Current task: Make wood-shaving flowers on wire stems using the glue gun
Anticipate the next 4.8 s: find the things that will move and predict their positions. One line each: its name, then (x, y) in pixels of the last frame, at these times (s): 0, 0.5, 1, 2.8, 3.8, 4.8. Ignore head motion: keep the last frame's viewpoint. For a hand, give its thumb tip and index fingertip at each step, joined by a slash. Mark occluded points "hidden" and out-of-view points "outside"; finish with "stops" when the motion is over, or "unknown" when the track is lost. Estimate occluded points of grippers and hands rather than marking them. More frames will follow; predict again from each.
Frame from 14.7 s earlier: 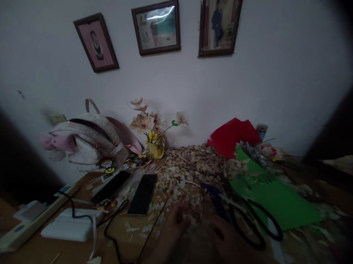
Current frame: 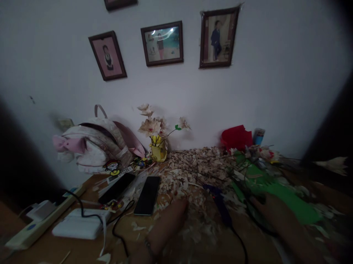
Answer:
wood-shaving flower: hidden hidden hidden (196, 188) (211, 200) (204, 193)
thin dark wire stem: hidden hidden (159, 224) (190, 206) (206, 216) hidden
left hand: (185, 214)/(190, 210) (190, 208)/(195, 207) (213, 236)/(211, 212) (200, 209)/(199, 214) (215, 227)/(215, 230) (201, 204)/(204, 218)

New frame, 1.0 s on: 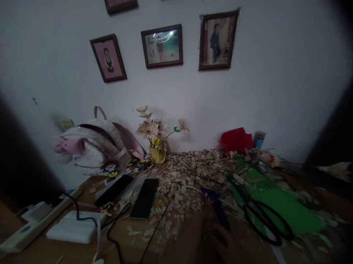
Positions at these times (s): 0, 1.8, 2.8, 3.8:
wood-shaving flower: hidden (193, 192) (208, 204) (201, 198)
thin dark wire stem: (154, 230) (186, 211) (202, 222) hidden
left hand: (210, 243)/(209, 217) (196, 215)/(196, 219) (212, 233)/(211, 237) (198, 209)/(200, 224)
right hand: (210, 229)/(203, 228) (212, 227)/(209, 228) (210, 234)/(207, 237) unknown

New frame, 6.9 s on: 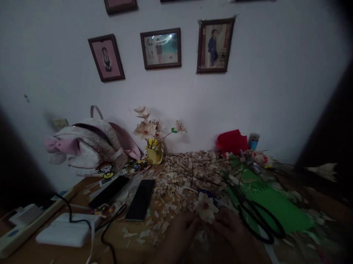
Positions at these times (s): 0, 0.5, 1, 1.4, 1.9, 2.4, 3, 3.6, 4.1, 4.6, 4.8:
wood-shaving flower: (206, 208) (206, 208) (206, 208) (207, 209) (205, 208) (206, 210) (207, 212) (203, 214) (200, 215) (195, 216) (195, 219)
left hand: (200, 218)/(202, 232) (200, 219)/(203, 231) (199, 218)/(203, 230) (200, 219)/(203, 232) (199, 217)/(203, 232) (198, 221)/(202, 232) (195, 223)/(198, 235) (188, 221)/(187, 230) (186, 219)/(183, 230) (178, 220)/(176, 231) (180, 220)/(176, 232)
right hand: (213, 221)/(218, 216) (214, 220)/(219, 218) (215, 220)/(217, 211) (214, 220)/(216, 211) (216, 217)/(218, 210) (216, 219)/(219, 212) (219, 219)/(220, 214) (217, 220)/(219, 217) (215, 219)/(220, 213) (215, 229)/(214, 228) (215, 230)/(212, 227)

